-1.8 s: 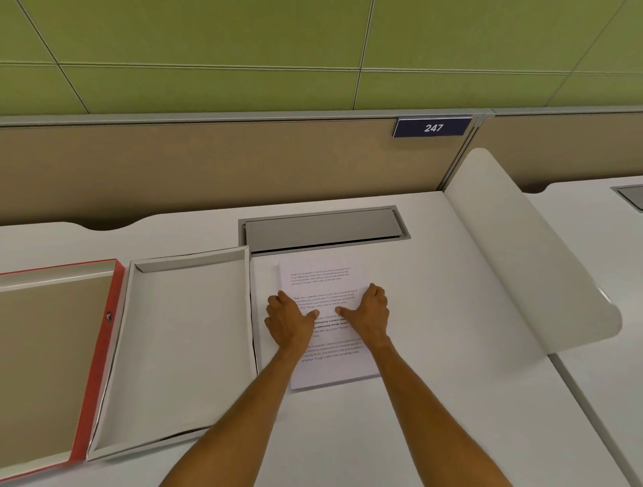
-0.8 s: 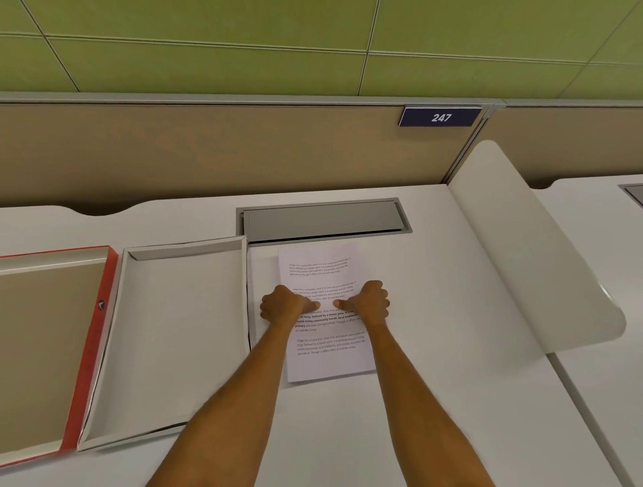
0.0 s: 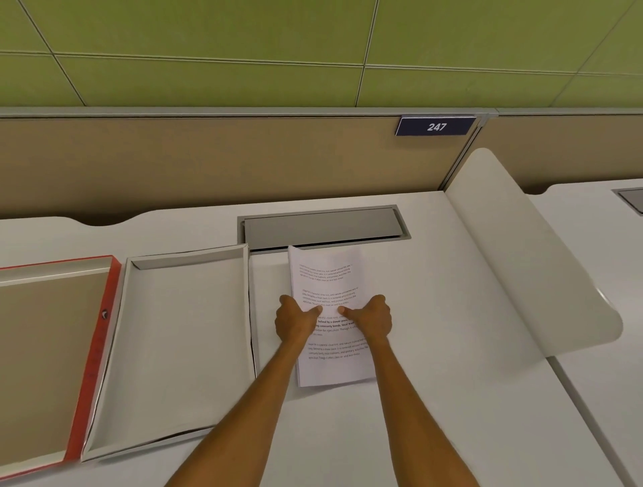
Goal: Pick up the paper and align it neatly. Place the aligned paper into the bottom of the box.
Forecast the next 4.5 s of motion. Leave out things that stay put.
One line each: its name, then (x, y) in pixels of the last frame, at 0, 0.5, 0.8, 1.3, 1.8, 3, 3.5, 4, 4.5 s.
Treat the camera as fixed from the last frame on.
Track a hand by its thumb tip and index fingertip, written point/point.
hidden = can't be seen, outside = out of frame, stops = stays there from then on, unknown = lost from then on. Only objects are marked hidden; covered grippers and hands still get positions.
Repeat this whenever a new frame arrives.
stack of printed paper: (331, 314) (352, 288) (357, 294) (354, 293) (353, 288) (236, 314) (187, 331) (182, 334) (185, 336)
left hand: (321, 307)/(296, 305) (332, 295)/(309, 288) (333, 305)/(312, 293) (335, 306)/(304, 280) (326, 300)/(306, 281) (218, 303)/(201, 297) (164, 321)/(151, 315) (155, 325)/(149, 320) (158, 330)/(153, 324)
right hand: (337, 309)/(367, 309) (358, 292)/(394, 285) (358, 303)/(399, 291) (357, 306)/(398, 282) (358, 300)/(393, 284) (253, 302)/(286, 291) (205, 317)/(240, 304) (199, 321)/(228, 310) (203, 321)/(230, 310)

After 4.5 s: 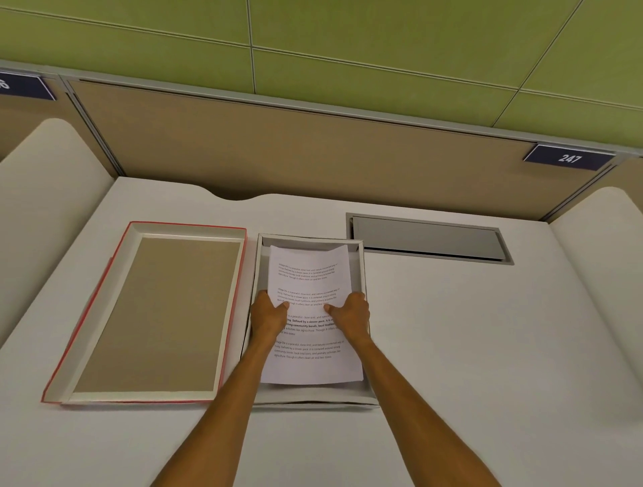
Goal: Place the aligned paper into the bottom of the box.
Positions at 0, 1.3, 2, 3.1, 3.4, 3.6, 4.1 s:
left hand: (286, 304)/(279, 297) (295, 304)/(274, 301) (320, 360)/(315, 352) (316, 357)/(315, 358) (293, 344)/(292, 346) (224, 306)/(216, 299) (104, 329)/(71, 316)
right hand: (326, 305)/(346, 299) (322, 305)/(349, 300) (308, 276)/(313, 253) (301, 275)/(307, 253) (287, 267)/(298, 244) (251, 277)/(266, 258) (219, 319)/(230, 310)

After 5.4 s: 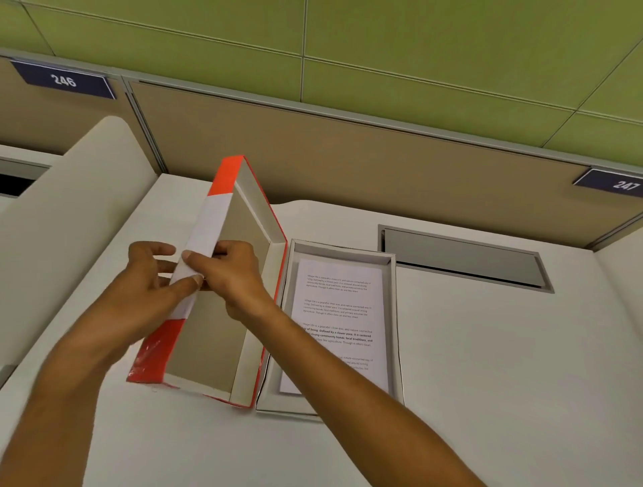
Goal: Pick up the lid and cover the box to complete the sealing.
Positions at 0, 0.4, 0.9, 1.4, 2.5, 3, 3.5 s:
red box lid: (219, 286) (235, 278) (314, 303) (343, 325) (339, 330) stops
left hand: (198, 269)/(174, 248) (199, 271)/(208, 291) (239, 286)/(253, 282) (286, 303)/(270, 284) (292, 307)/(273, 286) (323, 311)/(306, 283) (320, 315)/(304, 286)
right hand: (191, 252)/(198, 249) (240, 252)/(242, 245) (388, 272)/(380, 272) (418, 315)/(404, 328) (391, 319)/(409, 297) (365, 322)/(387, 295) (363, 322)/(386, 295)

